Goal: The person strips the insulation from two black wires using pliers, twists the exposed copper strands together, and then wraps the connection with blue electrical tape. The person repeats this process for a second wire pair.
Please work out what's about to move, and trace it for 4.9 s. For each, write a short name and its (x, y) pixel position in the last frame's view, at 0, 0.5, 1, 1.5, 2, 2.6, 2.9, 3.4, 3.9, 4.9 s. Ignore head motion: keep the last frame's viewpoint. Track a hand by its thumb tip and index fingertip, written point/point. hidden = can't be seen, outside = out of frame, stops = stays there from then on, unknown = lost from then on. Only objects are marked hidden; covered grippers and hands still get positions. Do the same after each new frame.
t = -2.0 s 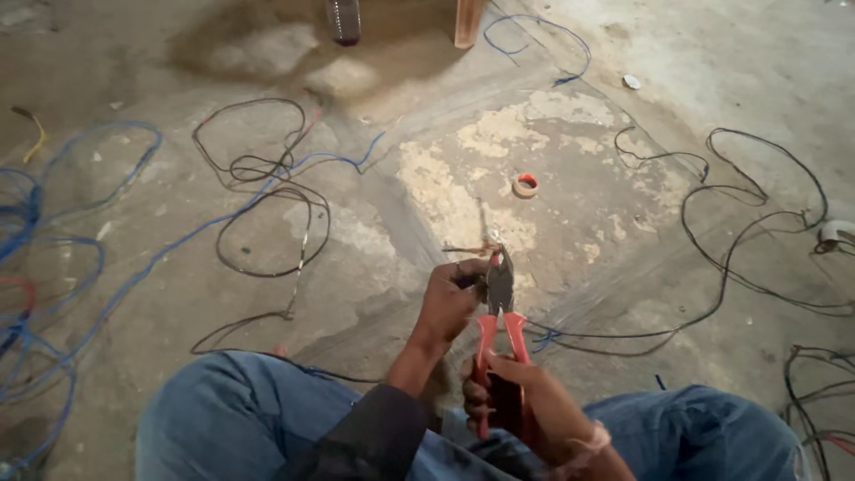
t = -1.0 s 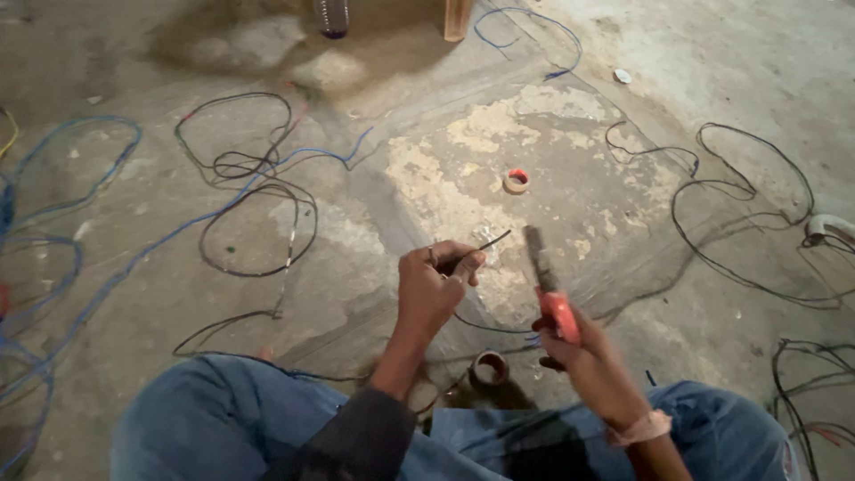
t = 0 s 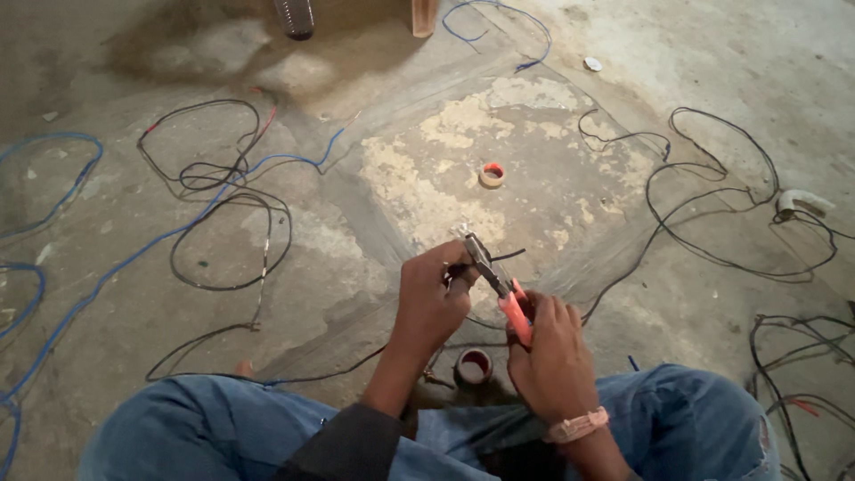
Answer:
red-handled pliers: (508, 302) (508, 301) (512, 299) (502, 307) (504, 304) (518, 296) (514, 297) (503, 304) (548, 284) (562, 340)
long black wire with blue tape joints: (615, 283) (620, 279) (598, 287) (571, 262) (565, 262) (573, 257) (573, 258) (580, 277) (599, 261) (601, 267)
long black wire with red tape joints: (255, 326) (254, 324) (248, 325) (250, 324) (248, 322) (249, 320) (245, 318) (251, 318) (255, 318) (279, 297)
left hand: (470, 269)/(466, 266) (471, 266)/(466, 270) (490, 263)/(488, 259) (465, 276)/(470, 270) (476, 268)/(474, 261) (493, 263)/(497, 269) (491, 263)/(486, 270) (466, 270)/(474, 260) (521, 314)/(514, 363) (523, 259)/(509, 306)
right hand: (517, 339)/(522, 296) (518, 337)/(526, 288) (502, 347)/(494, 329) (511, 357)/(485, 326) (502, 357)/(482, 325) (510, 343)/(520, 279) (512, 345)/(497, 309) (503, 356)/(483, 325) (540, 335)/(529, 283) (555, 365)/(534, 355)

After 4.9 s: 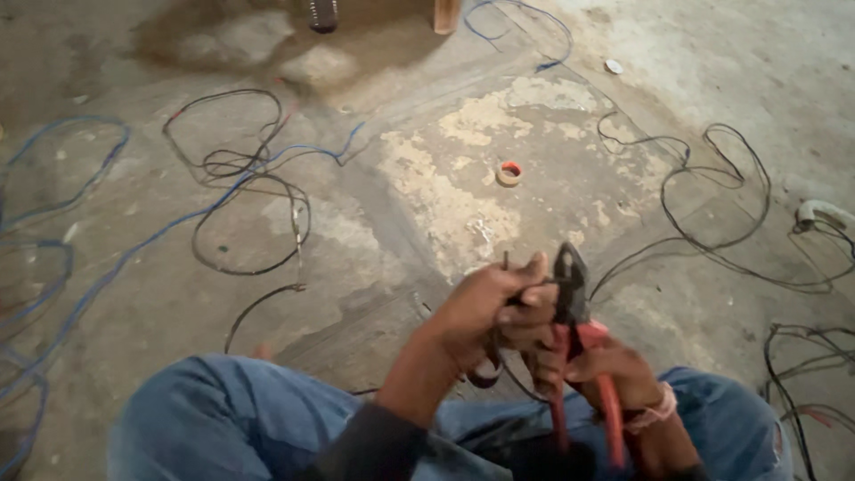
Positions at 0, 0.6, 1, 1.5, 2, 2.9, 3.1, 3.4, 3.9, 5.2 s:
red-handled pliers: (577, 337) (546, 332) (501, 301) (534, 341) (540, 356) (619, 310) (617, 310) (553, 318) (496, 336) (502, 318)
long black wire with blue tape joints: (628, 259) (632, 245) (610, 250) (613, 225) (613, 218) (599, 225) (608, 227) (620, 220) stops
long black wire with red tape joints: (299, 287) (309, 280) (309, 284) (293, 297) (309, 283) (312, 297) (315, 291) (329, 280) (314, 283) (311, 284)
left hand: (540, 254)/(526, 301) (473, 234)/(490, 276) (415, 213)/(432, 253) (447, 212)/(471, 244) (464, 212)/(485, 238) (462, 268)/(484, 259) (461, 274)/(476, 266) (464, 263)/(463, 264) (467, 266)/(460, 271) (484, 283)/(481, 285)
right hand: (570, 361)/(548, 351) (542, 309)/(535, 317) (497, 277)/(490, 283) (517, 321)/(501, 325) (522, 341)/(509, 336) (616, 274)/(601, 278) (601, 293)/(584, 289) (523, 342)/(511, 323) (485, 365)/(473, 335) (495, 353)/(487, 324)

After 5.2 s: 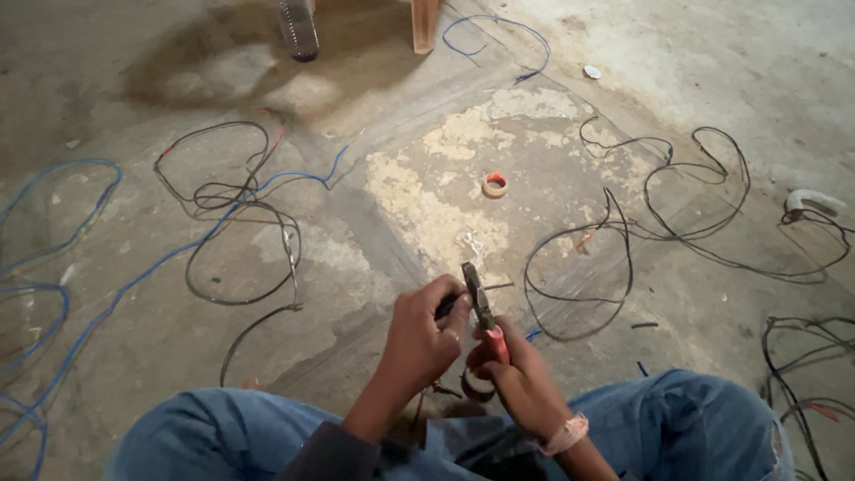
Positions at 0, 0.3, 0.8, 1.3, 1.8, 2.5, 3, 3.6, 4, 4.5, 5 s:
red-handled pliers: (490, 330) (489, 333) (495, 329) (498, 334) (493, 348) (489, 325) (489, 326) (507, 322) (506, 341) (510, 349) (523, 352)
long black wire with red tape joints: (297, 307) (295, 308) (293, 307) (282, 312) (278, 317) (281, 311) (280, 308) (283, 306) (331, 316) (358, 311) (348, 292)
left hand: (466, 297)/(464, 299) (466, 299)/(459, 299) (470, 306)/(464, 295) (469, 297)/(472, 318) (462, 327)/(459, 315) (463, 292)/(463, 303) (462, 292)/(467, 304) (480, 329)/(470, 336) (436, 339)/(472, 288) (485, 315)/(462, 319) (479, 312)/(462, 328)
right hand: (485, 365)/(476, 336) (477, 368)/(471, 350) (492, 369)/(480, 357) (499, 362)/(491, 326) (501, 385)/(472, 362) (483, 367)/(473, 327) (472, 359)/(477, 344) (499, 360)/(486, 341) (502, 356)/(490, 326) (506, 398)/(483, 351) (509, 352)/(500, 341)

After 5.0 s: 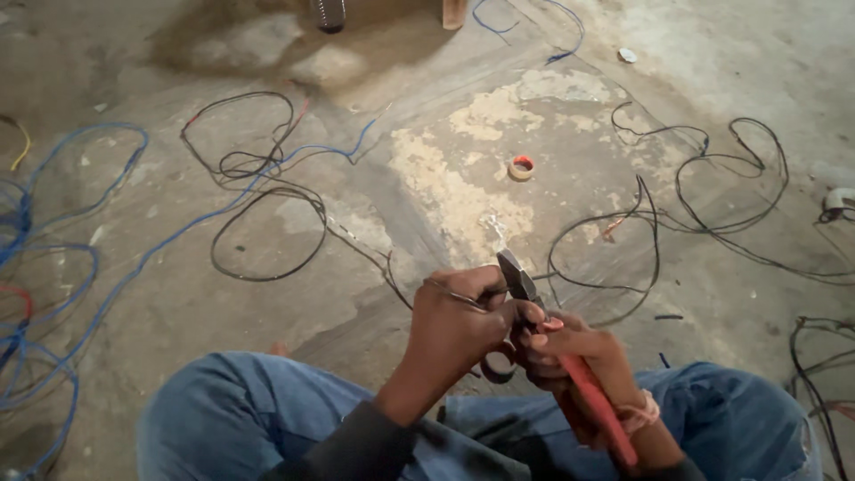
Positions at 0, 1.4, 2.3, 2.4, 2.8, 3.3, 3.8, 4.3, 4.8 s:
red-handled pliers: (557, 341) (541, 349) (541, 343) (542, 339) (538, 339) (569, 335) (559, 344) (544, 313) (523, 316)
long black wire with red tape joints: (387, 270) (380, 276) (369, 281) (369, 282) (371, 280) (376, 280) (389, 284) (390, 283) (393, 278)
left hand: (518, 298)/(500, 312) (528, 304)/(476, 311) (534, 293)/(475, 294) (537, 287)/(478, 289) (532, 293)/(478, 291) (525, 269)/(501, 286) (490, 239)/(475, 245) (480, 244)/(489, 239) (492, 256)/(496, 261)
right hand: (543, 340)/(534, 328) (545, 333)/(525, 336) (565, 300)/(541, 320) (569, 297)/(543, 318) (560, 301)/(536, 318) (549, 284)/(554, 325) (553, 314)/(537, 308) (527, 348)/(507, 306) (513, 354)/(516, 288)

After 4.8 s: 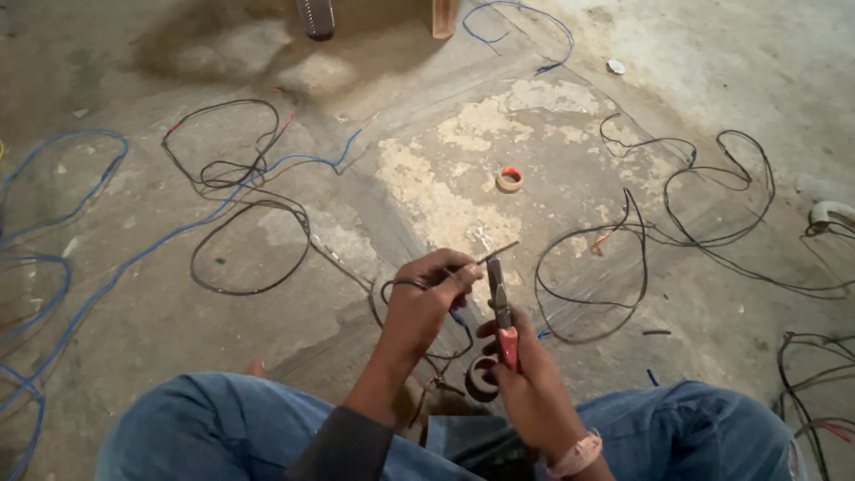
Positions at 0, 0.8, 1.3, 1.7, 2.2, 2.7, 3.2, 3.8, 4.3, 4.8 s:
red-handled pliers: (505, 330) (502, 329) (555, 349) (541, 351) (540, 357) (571, 391) (465, 408) (479, 402) stops
long black wire with blue tape joints: (615, 226) (615, 226) (615, 226) (615, 226) (615, 226) (615, 226) (615, 226) (609, 224) (619, 226) (585, 238)
long black wire with red tape joints: (370, 291) (367, 291) (359, 287) (366, 282) (364, 281) (354, 281) (368, 288) (356, 280) (357, 284) (341, 290)
left hand: (473, 268)/(477, 273) (475, 301)/(476, 293) (523, 322)/(477, 319) (500, 305)/(477, 312) (516, 296)/(478, 304) (443, 278)/(415, 254) (441, 271)/(441, 264) (440, 265)/(441, 260) (441, 268)/(442, 263) (450, 271)/(449, 266)
right hand: (495, 369)/(498, 301) (496, 373)/(489, 327) (543, 370)/(530, 339) (527, 336)/(524, 323) (531, 328)/(523, 329) (545, 353)/(551, 353) (476, 413)/(480, 392) (632, 236)/(602, 215) (649, 230)/(651, 230) (556, 269)/(560, 269)

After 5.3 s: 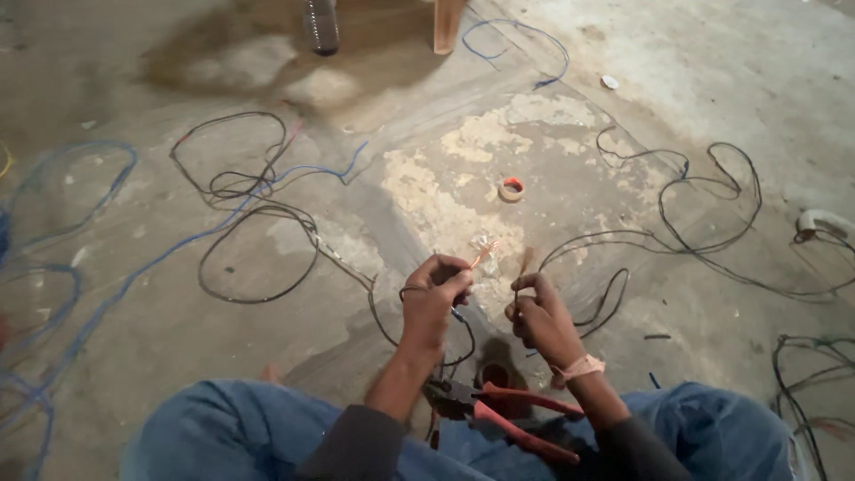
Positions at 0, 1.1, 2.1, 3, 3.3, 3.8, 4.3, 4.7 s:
long black wire with blue tape joints: (601, 234) (623, 223) (614, 223) (610, 223) (610, 221) (597, 221) (592, 221) (588, 221)
long black wire with red tape joints: (370, 290) (392, 281) (389, 281) (367, 270) stops
left hand: (467, 274)/(466, 269) (501, 291)/(504, 286) (505, 299)/(501, 291) (492, 310)/(510, 304) (497, 294)/(497, 291) (505, 291)/(493, 286) (477, 297)/(489, 290) (477, 291)/(490, 287)
right hand: (521, 300)/(514, 293) (516, 291)/(507, 291) (517, 285)/(513, 305) (519, 298)/(516, 313) (519, 293)/(515, 291) (516, 297)/(510, 276) (508, 304)/(499, 306) (515, 301)/(510, 286)

